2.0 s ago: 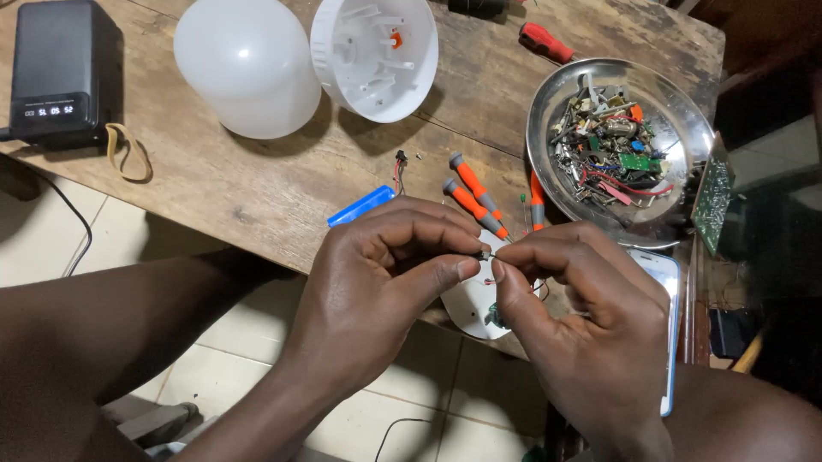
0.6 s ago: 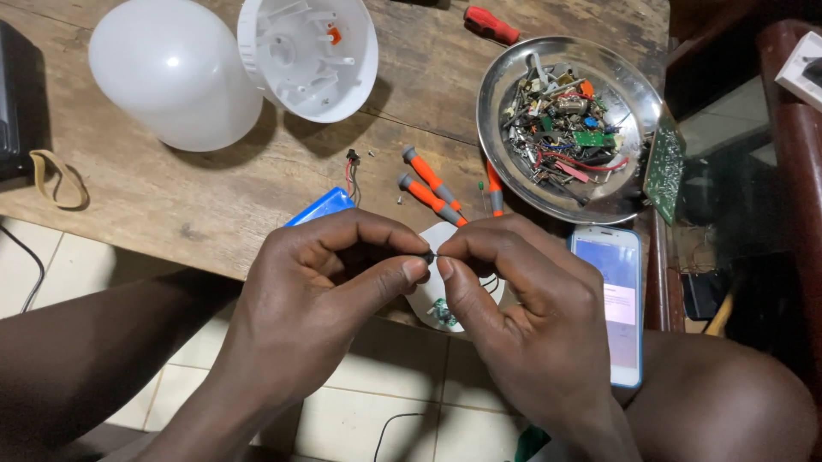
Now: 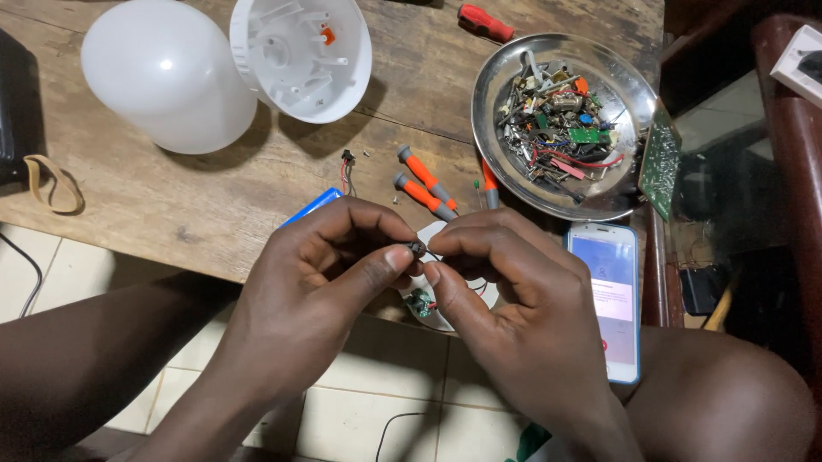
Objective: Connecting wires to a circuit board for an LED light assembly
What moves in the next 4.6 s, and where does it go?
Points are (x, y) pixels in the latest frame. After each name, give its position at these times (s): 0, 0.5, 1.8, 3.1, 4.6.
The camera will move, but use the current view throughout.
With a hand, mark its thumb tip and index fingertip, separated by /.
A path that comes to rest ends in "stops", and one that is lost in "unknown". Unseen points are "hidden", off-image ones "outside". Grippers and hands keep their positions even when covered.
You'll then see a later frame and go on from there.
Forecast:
small green circuit board with red and black wires: (420, 303) (433, 315) (441, 308) (430, 293) (407, 314)
left hand: (405, 253)/(409, 243) (411, 264)/(417, 254) (412, 257)/(425, 248) (396, 243)/(419, 233) (413, 250)/(421, 237)
right hand: (428, 261)/(432, 258) (434, 259)/(432, 267) (439, 259)/(438, 260) (463, 241)/(446, 230) (435, 268)/(422, 259)

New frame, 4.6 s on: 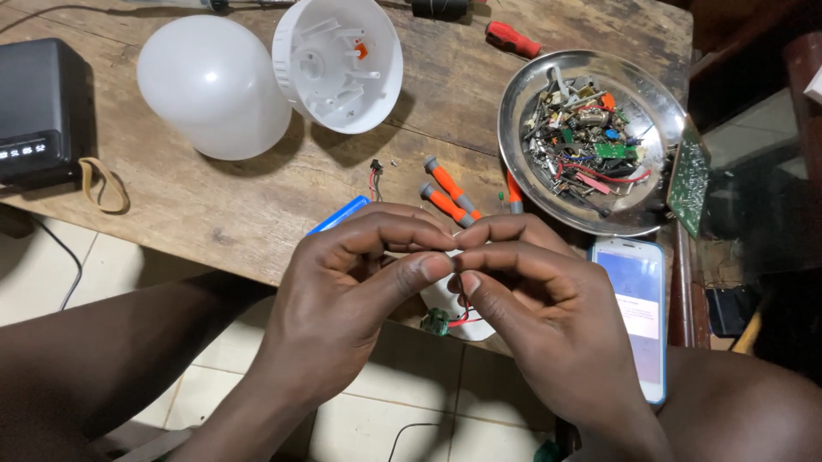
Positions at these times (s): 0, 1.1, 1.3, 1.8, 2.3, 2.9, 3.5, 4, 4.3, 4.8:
small green circuit board with red and black wires: (435, 321) (443, 264) (429, 303) (441, 311) (432, 312) (431, 233) (436, 291) (430, 298) (424, 295) (418, 292)
small black wire connector: hidden hidden (411, 242) (430, 253) (423, 250) hidden hidden hidden hidden hidden
left hand: (444, 259)/(451, 246) (440, 190)/(448, 192) (407, 225)/(407, 226) (420, 242)/(421, 245) (412, 235)/(416, 239) (416, 157)/(415, 144) (429, 234)/(426, 223) (420, 245)/(418, 237) (410, 241)/(407, 231) (400, 235)/(402, 227)
right hand: (464, 277)/(451, 268) (476, 257)/(480, 238) (464, 263)/(475, 238) (440, 262)/(440, 245) (434, 265)/(435, 256) (572, 138)/(581, 119) (567, 224)/(562, 211) (523, 240)/(515, 225) (495, 245)/(486, 238) (575, 239)/(571, 228)

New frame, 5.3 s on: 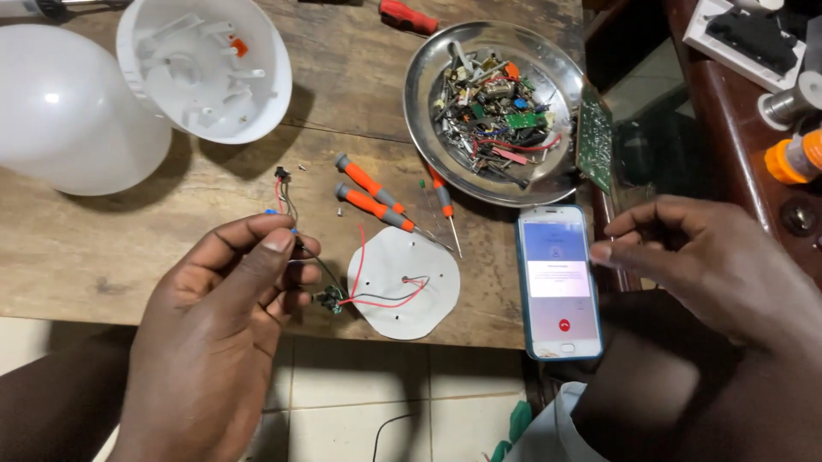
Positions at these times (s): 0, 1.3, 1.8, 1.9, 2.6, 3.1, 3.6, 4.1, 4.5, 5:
small green circuit board with red and black wires: (331, 299) (337, 307) (338, 309) stops
left hand: (280, 244)/(285, 225) (296, 250)/(302, 239) (296, 252)/(302, 239) (296, 251)/(301, 237) (298, 251)/(304, 240) (302, 253)/(308, 236) (306, 255)/(312, 238) stops
right hand: (594, 253)/(604, 245) (569, 285)/(588, 270) (579, 344)/(571, 243) (577, 351)/(565, 241) (583, 274)/(585, 225) (566, 281)/(564, 223) (586, 294)/(574, 220) (573, 352)/(560, 227) (573, 316)/(567, 221) (569, 349)/(567, 199)

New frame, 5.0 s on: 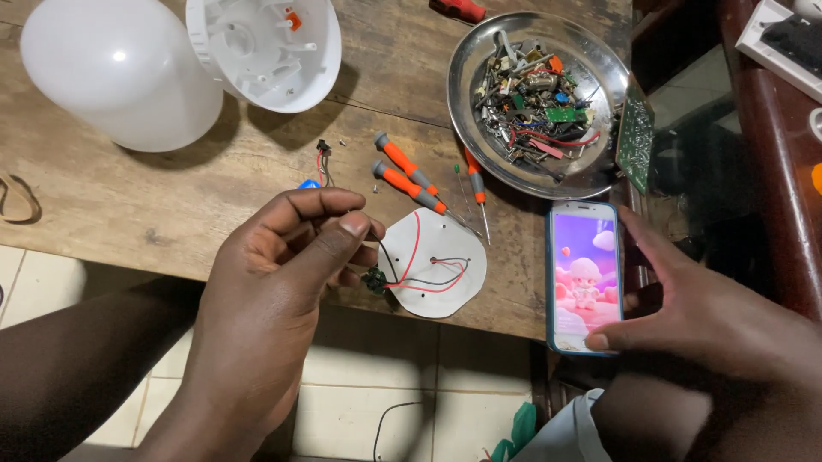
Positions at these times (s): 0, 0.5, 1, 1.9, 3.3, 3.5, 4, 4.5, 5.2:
right hand: (592, 343)/(603, 196) (598, 311)/(604, 204) (603, 291)/(611, 205) (579, 299)/(607, 190) (593, 303)/(598, 199) (595, 294)/(603, 199) (626, 229)/(631, 226) (594, 217)/(627, 228) (594, 222)/(626, 224)

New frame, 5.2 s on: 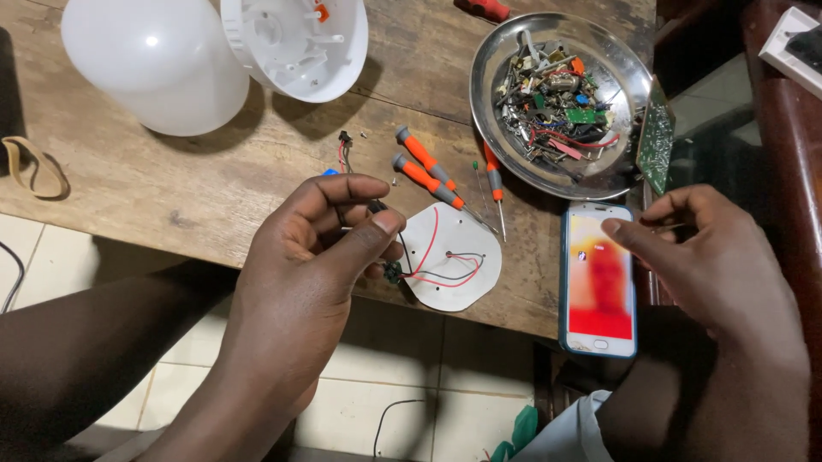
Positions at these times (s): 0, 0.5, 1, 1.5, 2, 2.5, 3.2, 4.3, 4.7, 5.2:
small green circuit board with red and black wires: (393, 271) (392, 270) (386, 263) (394, 273) (386, 270) (390, 270) (406, 284) (408, 294) stops
small black wire connector: (376, 205) (376, 205) (368, 195) (380, 202) hidden hidden hidden (401, 221) (401, 225) hidden
small green LED with long leads: (475, 164) (475, 164) (475, 164) (475, 164) hidden hidden (500, 190) (461, 237) (456, 242) hidden
left hand: (395, 217)/(385, 192) (392, 215)/(382, 191) (384, 207)/(378, 178) (394, 210)/(387, 191) (388, 208)/(387, 191) (389, 213)/(388, 194) (388, 209)/(396, 198) (391, 207)/(412, 208) (392, 210)/(413, 208) (402, 215)/(411, 215)
right hand: (612, 224)/(644, 228) (612, 244)/(641, 235) (646, 322)/(642, 330) (558, 265)/(551, 249) (481, 193)/(480, 177) (480, 190)/(484, 193) (499, 201)/(511, 184) (441, 243)/(461, 228) (432, 248)/(452, 233) (430, 268)/(432, 263)

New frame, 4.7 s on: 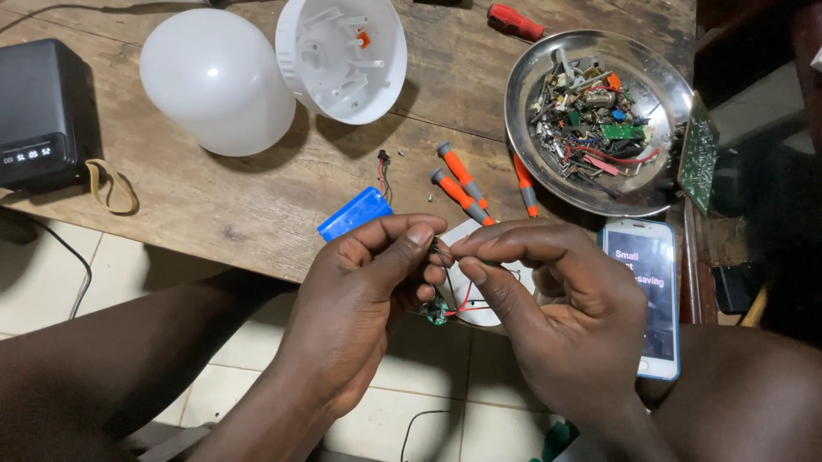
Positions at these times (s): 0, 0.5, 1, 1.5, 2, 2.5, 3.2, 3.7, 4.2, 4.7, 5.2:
small green circuit board with red and black wires: (437, 309) (438, 309) (442, 311) (441, 301) (441, 293) (463, 300) (463, 312) (464, 317) (466, 324) (476, 321) (460, 302)
small black wire connector: (435, 244) hidden hidden hidden hidden (440, 245) (453, 249) (458, 251) (457, 256) (458, 247) (455, 239)
left hand: (427, 230)/(446, 227) (436, 234)/(444, 233) (433, 234)/(444, 233) (416, 226)/(421, 221) (418, 226)/(425, 226) (429, 230)/(432, 229) (441, 235)/(443, 237) (447, 241)/(446, 239) (448, 244)/(450, 237) (449, 247)/(455, 236) (442, 240)/(445, 222)
right hand: (467, 268)/(486, 255) (467, 289)/(468, 284) (488, 268)/(513, 261) (539, 211)/(549, 210) (474, 247)/(476, 234) (459, 257)/(456, 248) (468, 252)/(470, 256) (473, 256)/(476, 257) (474, 254)/(476, 258) (470, 259)/(465, 257) (476, 260)/(478, 267)

